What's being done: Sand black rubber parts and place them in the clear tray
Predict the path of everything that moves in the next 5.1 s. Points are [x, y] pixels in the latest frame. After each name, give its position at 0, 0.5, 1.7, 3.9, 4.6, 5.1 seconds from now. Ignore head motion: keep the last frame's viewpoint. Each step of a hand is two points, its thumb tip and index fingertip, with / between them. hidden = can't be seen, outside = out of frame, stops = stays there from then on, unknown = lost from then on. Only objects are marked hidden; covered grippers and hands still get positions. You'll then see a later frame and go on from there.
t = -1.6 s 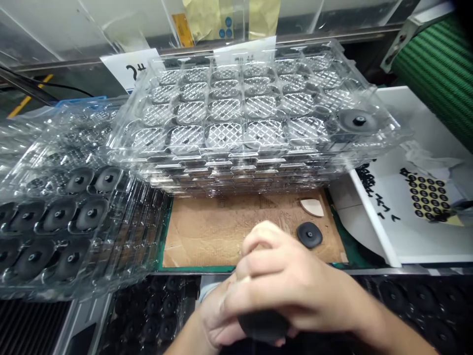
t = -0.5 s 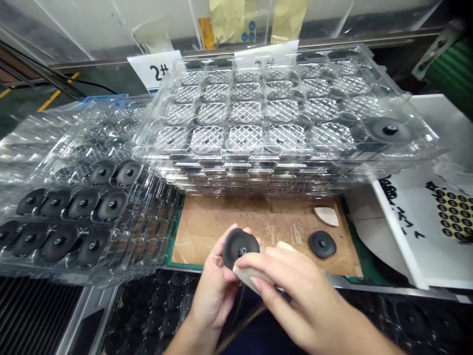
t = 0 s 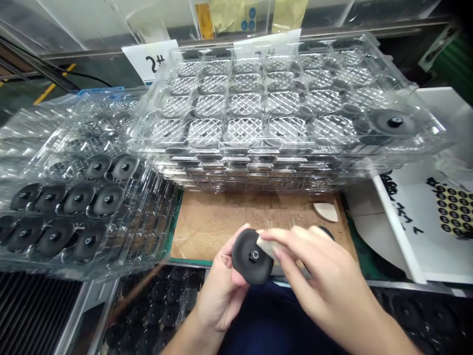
black rubber part: [253, 256] hidden [250, 266] [254, 266] [252, 251] [253, 265]
cream wedge-shaped sanding sponge: [267, 247] hidden [258, 290] hidden [245, 273] [274, 268]
right hand: [277, 255]/[259, 247] [257, 268]/[234, 271] [264, 286]/[242, 284] [265, 244]/[239, 244] [260, 277]/[238, 268] [281, 264]/[262, 259]

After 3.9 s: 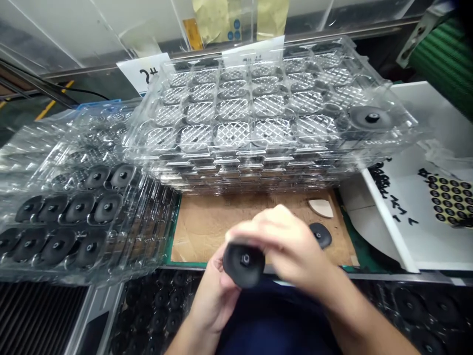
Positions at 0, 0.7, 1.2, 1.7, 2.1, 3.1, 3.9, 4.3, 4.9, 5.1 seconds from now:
black rubber part: [245, 262] [245, 248] [244, 261] [257, 295] [247, 270] hidden [224, 236] [225, 236] [182, 261] [177, 262]
cream wedge-shaped sanding sponge: hidden [233, 268] [264, 263] hidden hidden hidden [231, 266] [255, 254] [254, 228] [251, 229]
left hand: [234, 280]/[246, 235] [235, 262]/[240, 230] [233, 275]/[240, 234] [251, 270]/[274, 272] [231, 269]/[265, 249] unknown
right hand: [253, 240]/[230, 242] [247, 270]/[228, 263] [270, 259]/[253, 256] [250, 267]/[234, 272] [265, 256]/[255, 257] [262, 244]/[237, 246] [229, 252]/[212, 251] [251, 245]/[236, 243] [251, 230]/[246, 221] [249, 239]/[241, 230]

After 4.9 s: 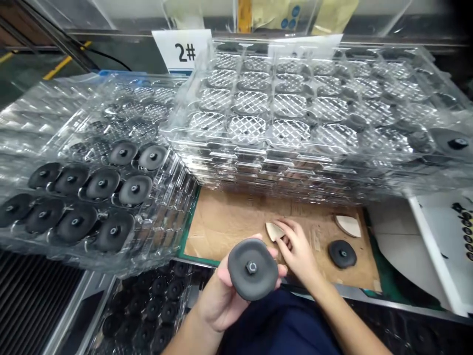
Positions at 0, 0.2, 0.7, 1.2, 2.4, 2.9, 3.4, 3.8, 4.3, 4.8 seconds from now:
black rubber part: [253, 269] [236, 266] [250, 272] [293, 274] [402, 133] stops
black rubber part: hidden hidden hidden hidden outside outside [423, 247] [279, 258] [266, 270] [244, 229]
left hand: [226, 272]/[257, 238] [213, 251]/[253, 240] [262, 291]/[216, 252] [280, 266]/[282, 260] [242, 229]/[252, 215] [246, 238]/[252, 228] [262, 222]/[280, 220] [269, 222]/[292, 215] [258, 259]/[281, 235] [235, 229]/[242, 214]
right hand: [279, 234]/[273, 223] [280, 243]/[270, 232] [277, 266]/[270, 243] [298, 255]/[288, 278] [289, 272]/[278, 265] outside outside/[465, 182] [279, 282]/[304, 222] [278, 293]/[269, 233] [272, 234]/[271, 222]

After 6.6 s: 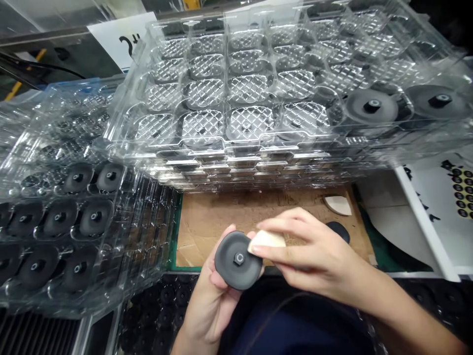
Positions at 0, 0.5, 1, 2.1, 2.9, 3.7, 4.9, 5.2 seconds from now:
black rubber part: [239, 259] [239, 262] [240, 251] [237, 245] [252, 256] [251, 251] [270, 270] [276, 277]
cream wedge-shaped sanding sponge: [267, 243] [269, 254] [275, 249] [280, 241] [261, 241] [268, 271] hidden hidden
left hand: [218, 273]/[227, 232] [228, 270]/[232, 231] [249, 281]/[217, 235] [240, 263]/[220, 228] [260, 264]/[237, 227] [256, 253]/[252, 229] unknown
right hand: [270, 261]/[249, 252] [279, 269]/[258, 260] [281, 275]/[258, 262] [283, 255]/[267, 245] [284, 246]/[263, 237] [259, 260]/[244, 271] [285, 290]/[265, 301] [277, 237]/[266, 228]

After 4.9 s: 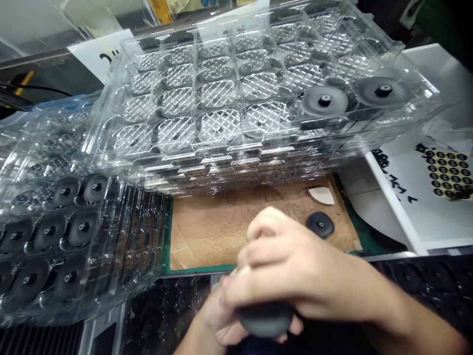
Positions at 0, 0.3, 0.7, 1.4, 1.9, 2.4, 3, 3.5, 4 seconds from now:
black rubber part: [247, 261] [252, 266] [235, 246] [236, 257] [256, 271] [266, 290] [264, 280] [254, 269] hidden
cream wedge-shaped sanding sponge: hidden hidden [266, 236] [243, 279] [254, 237] [253, 228] [256, 257] [259, 242] [218, 250]
right hand: [249, 273]/[232, 285] [262, 231]/[252, 223] [267, 234]/[259, 228] [238, 273]/[220, 272] [276, 260]/[254, 259] [265, 241]/[249, 240] [286, 250]/[259, 244] [260, 247]/[233, 250] [251, 255]/[225, 254]

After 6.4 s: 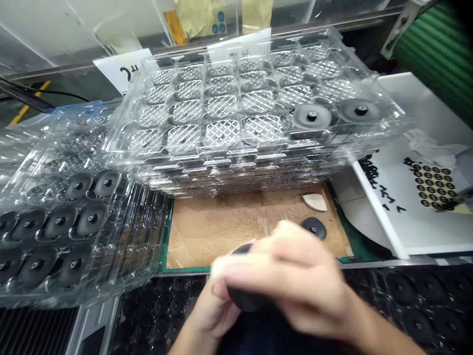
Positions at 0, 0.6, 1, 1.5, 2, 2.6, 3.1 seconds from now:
black rubber part: [248, 280] [231, 258] [223, 248] [228, 250] [242, 274] [247, 269] hidden
cream wedge-shaped sanding sponge: [221, 266] [207, 298] [253, 265] [234, 264] [240, 256] [284, 244] [224, 280]
right hand: [265, 259]/[233, 259] [238, 271]/[213, 274] [255, 251]/[248, 251] [230, 266]/[212, 266] [262, 255]/[239, 261] [285, 245]/[274, 239] [252, 274]/[229, 280]

